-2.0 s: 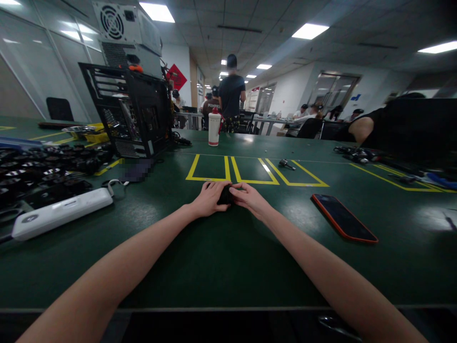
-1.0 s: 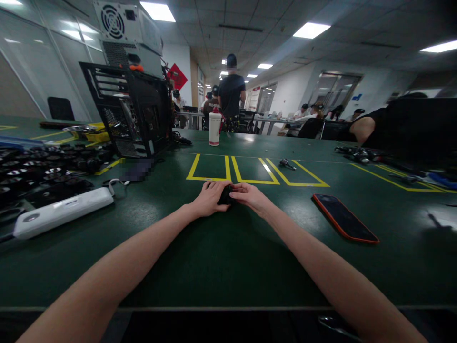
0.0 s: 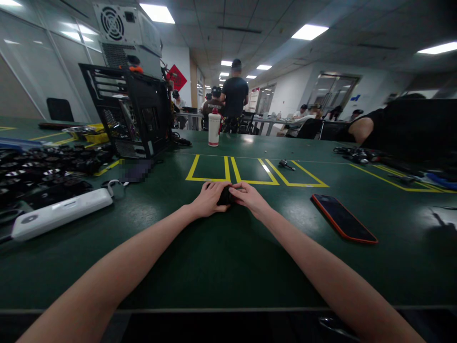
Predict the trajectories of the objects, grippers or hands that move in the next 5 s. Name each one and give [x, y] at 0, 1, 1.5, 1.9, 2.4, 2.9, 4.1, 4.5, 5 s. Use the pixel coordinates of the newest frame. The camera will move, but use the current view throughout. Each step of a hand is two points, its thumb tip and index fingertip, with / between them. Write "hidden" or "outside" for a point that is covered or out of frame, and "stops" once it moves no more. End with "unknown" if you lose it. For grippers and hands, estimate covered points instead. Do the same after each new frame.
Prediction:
right hand: [230, 191]/[232, 189] [228, 193]/[230, 190] [230, 190]/[231, 189] [229, 197]/[231, 189] [229, 192]/[229, 189] [225, 196]/[225, 193] [222, 200]/[224, 192] [223, 196]/[223, 191] [224, 194]/[224, 192]

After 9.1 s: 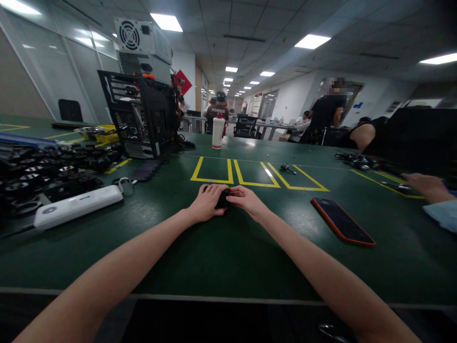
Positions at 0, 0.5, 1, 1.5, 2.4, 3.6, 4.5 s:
small black plastic device: [223, 200] [223, 200] [223, 200] [224, 200] [223, 199] [222, 192] [221, 189]
left hand: [225, 209]/[228, 190] [225, 209]/[229, 189] [224, 209]/[229, 189] [224, 209]/[229, 189] [225, 209]/[228, 190] [228, 198]/[228, 184] [228, 197]/[230, 180]
right hand: [227, 199]/[228, 191] [227, 195]/[228, 191] [227, 194]/[229, 190] [228, 194]/[230, 191] [227, 199]/[228, 191] [237, 194]/[237, 190] [238, 220]/[234, 203]

